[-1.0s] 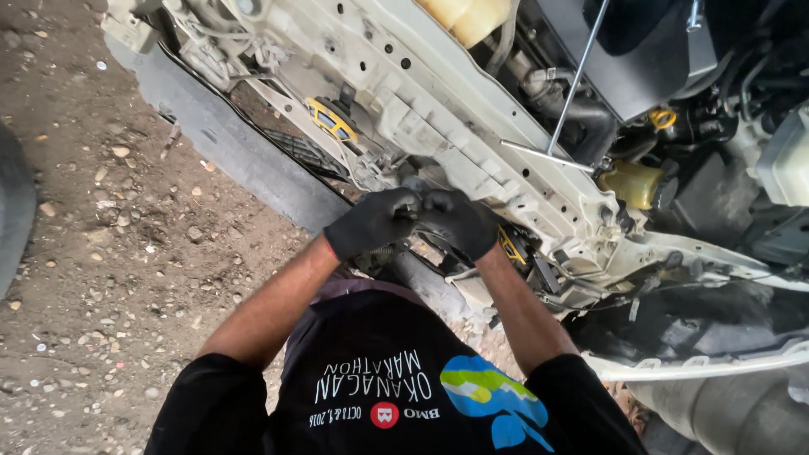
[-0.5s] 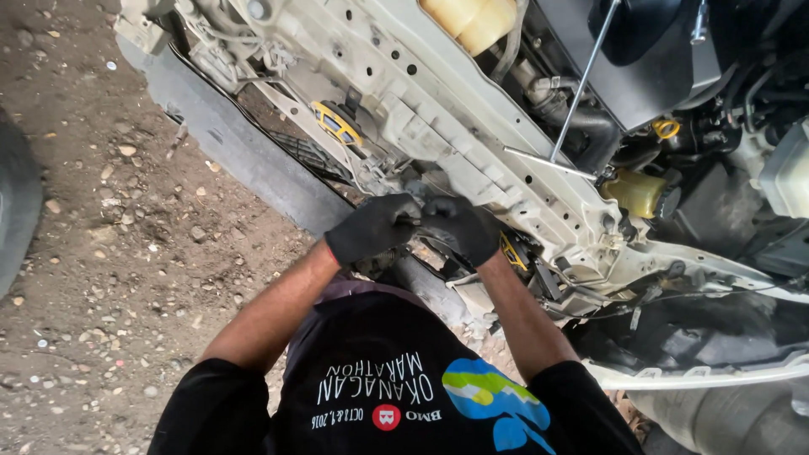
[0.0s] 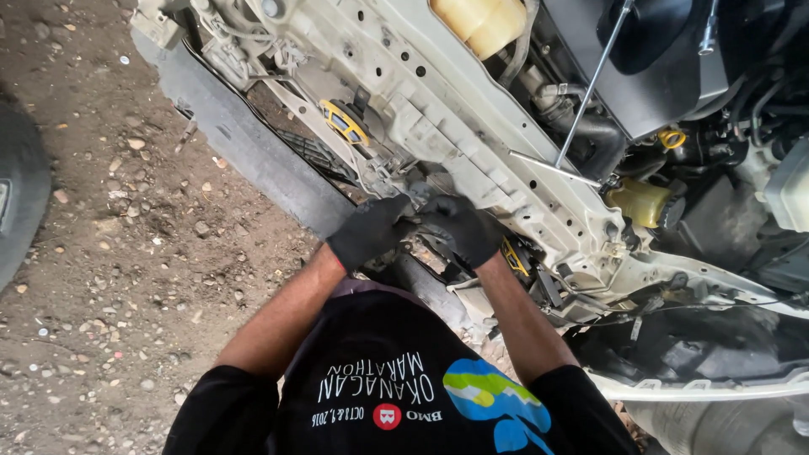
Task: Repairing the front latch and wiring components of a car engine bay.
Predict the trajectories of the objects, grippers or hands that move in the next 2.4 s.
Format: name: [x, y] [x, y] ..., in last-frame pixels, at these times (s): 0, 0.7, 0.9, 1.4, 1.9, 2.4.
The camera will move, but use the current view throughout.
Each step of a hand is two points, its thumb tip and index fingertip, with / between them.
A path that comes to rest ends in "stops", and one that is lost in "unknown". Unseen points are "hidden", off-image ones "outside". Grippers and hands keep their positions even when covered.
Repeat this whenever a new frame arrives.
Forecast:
metal hood latch assembly with cable: [383, 255] [387, 238] [376, 242] [376, 244] [392, 265] [392, 247]
left hand: [415, 229]/[413, 211] [397, 243]/[397, 212] [372, 227]/[379, 208] [368, 213]/[380, 207] [383, 249]/[390, 240] [388, 237]/[394, 229]
right hand: [423, 222]/[422, 221] [427, 219]/[431, 218] [431, 216]/[433, 217] [435, 218]/[430, 204] [441, 257]/[454, 234] [430, 198]/[450, 196]

